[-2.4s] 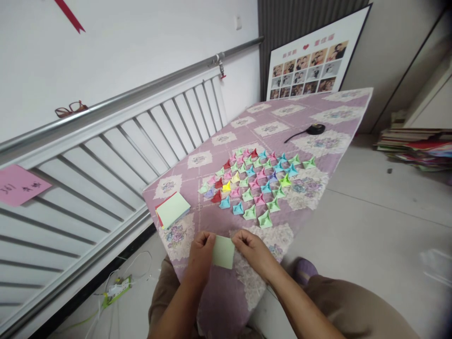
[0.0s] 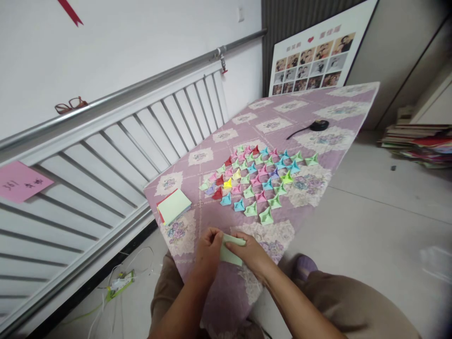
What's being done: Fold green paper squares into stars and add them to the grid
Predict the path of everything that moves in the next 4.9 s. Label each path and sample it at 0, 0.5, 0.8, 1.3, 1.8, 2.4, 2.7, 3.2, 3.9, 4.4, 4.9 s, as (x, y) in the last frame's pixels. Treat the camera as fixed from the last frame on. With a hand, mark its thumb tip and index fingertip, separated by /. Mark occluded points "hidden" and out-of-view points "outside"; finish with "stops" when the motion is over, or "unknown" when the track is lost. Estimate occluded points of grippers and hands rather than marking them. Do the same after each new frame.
light green paper square: (232, 250) (233, 250) (229, 240) (236, 241) (230, 252) (226, 252) stops
left hand: (221, 234)/(221, 238) (227, 239)/(225, 244) (222, 233)/(220, 239) (232, 252)/(232, 253) (221, 252)/(223, 250) (218, 250)/(221, 245) (217, 251)/(221, 245) (216, 250)/(217, 250) (215, 251)/(217, 254) (213, 256)/(217, 257) (212, 259)/(220, 256)
right hand: (226, 242)/(229, 242) (226, 243)/(230, 244) (230, 240)/(230, 241) (237, 232)/(239, 239) (236, 239)/(233, 234) (232, 250)/(228, 238) (232, 249)/(228, 238) (232, 246)/(232, 247) (231, 249)/(233, 252) (231, 252)/(230, 255) (233, 255)/(229, 255)

